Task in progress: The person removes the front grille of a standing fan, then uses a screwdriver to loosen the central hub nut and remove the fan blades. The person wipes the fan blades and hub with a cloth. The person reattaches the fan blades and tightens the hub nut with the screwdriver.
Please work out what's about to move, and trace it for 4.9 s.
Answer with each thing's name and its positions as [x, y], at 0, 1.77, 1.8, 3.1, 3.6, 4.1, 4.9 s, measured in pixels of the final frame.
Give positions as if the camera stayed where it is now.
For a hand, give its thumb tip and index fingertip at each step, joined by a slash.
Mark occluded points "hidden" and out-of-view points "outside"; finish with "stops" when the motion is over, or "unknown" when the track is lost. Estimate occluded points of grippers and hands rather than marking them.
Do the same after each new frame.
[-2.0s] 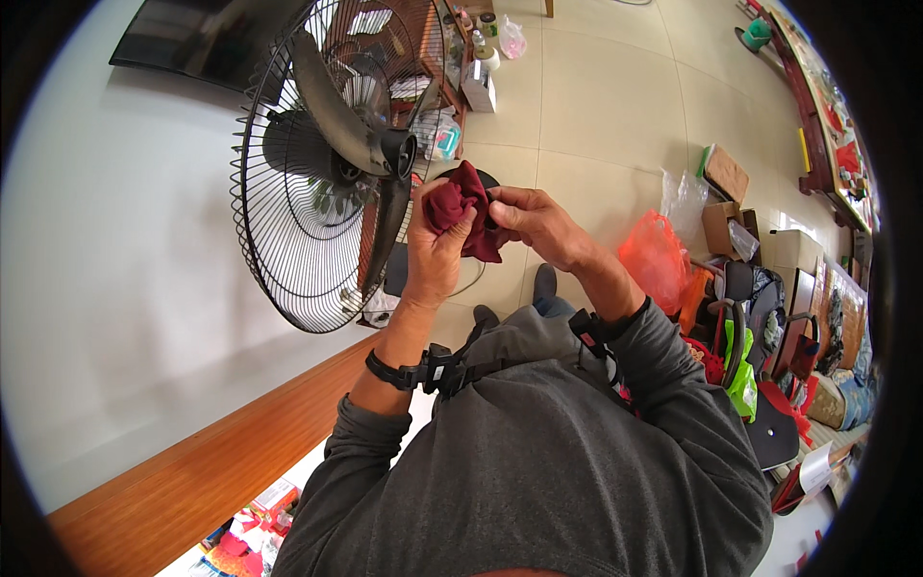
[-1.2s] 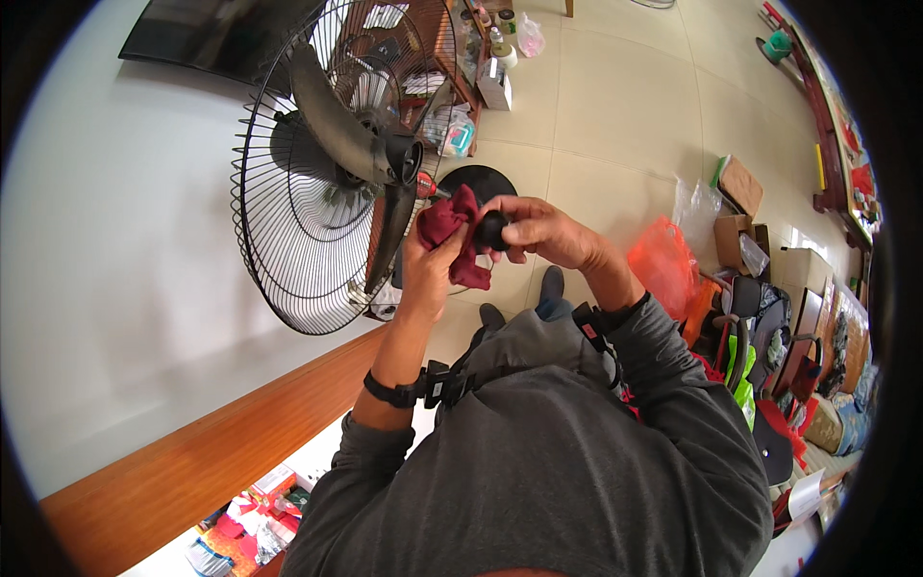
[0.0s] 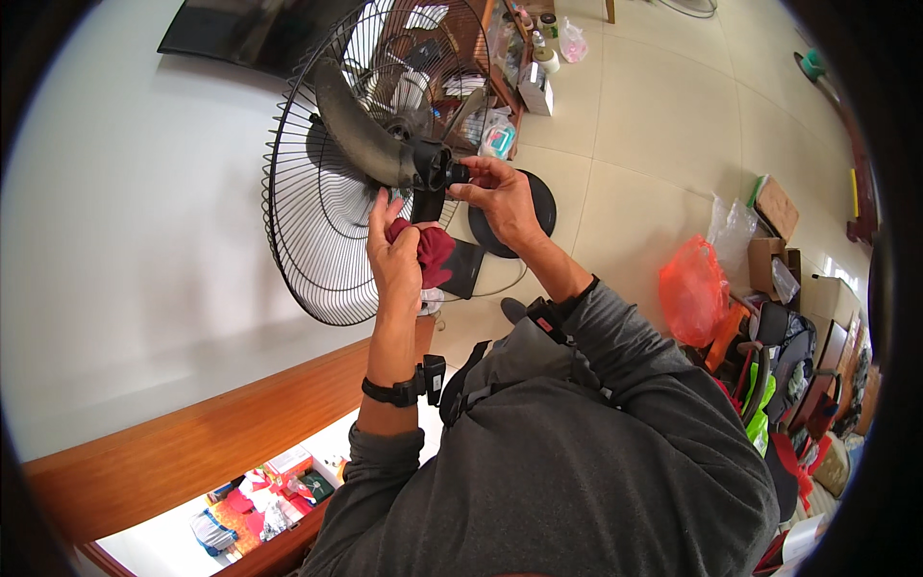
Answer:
dark red cloth: [428, 251] [439, 237] [438, 237] [438, 235] [439, 236] [441, 234] [445, 231]
left hand: [412, 230]/[388, 192] [431, 212]/[417, 186] [431, 212]/[417, 185] [432, 212]/[415, 179] [429, 212]/[415, 183] [432, 211]/[418, 180] [436, 209]/[417, 176]
right hand: [452, 191]/[458, 167] [451, 164]/[457, 172] [451, 165]/[458, 174] [448, 180]/[460, 166] [468, 191]/[473, 174] [466, 186]/[468, 168] [458, 168]/[461, 152]

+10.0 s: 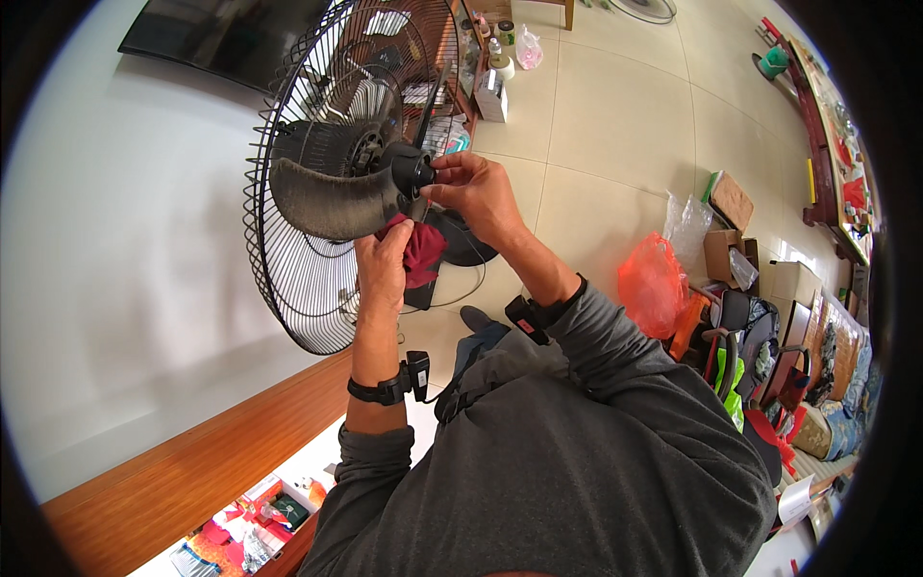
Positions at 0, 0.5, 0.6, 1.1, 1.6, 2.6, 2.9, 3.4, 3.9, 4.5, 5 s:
right hand: [423, 183]/[431, 169] [424, 181]/[430, 172] [423, 182]/[430, 170] [423, 181]/[430, 177] [422, 184]/[430, 175] [426, 175]/[428, 174] [425, 173]/[427, 176] [421, 182]/[428, 179] [427, 166]/[430, 196] stops

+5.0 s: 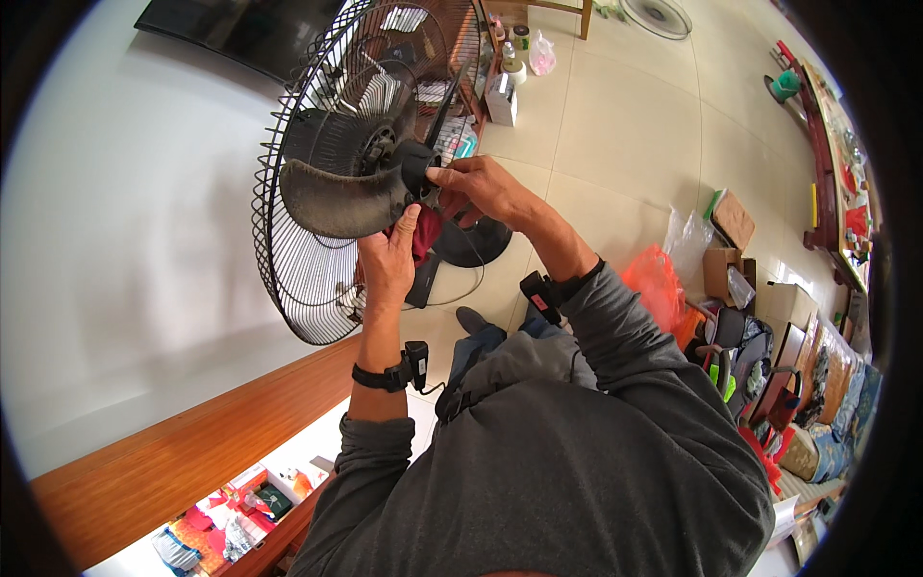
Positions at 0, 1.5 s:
dark red cloth: [424, 234] [426, 265]
left hand: [416, 207]/[403, 195] [396, 241]/[402, 220]
right hand: [428, 173]/[435, 192] [429, 292]/[418, 237]

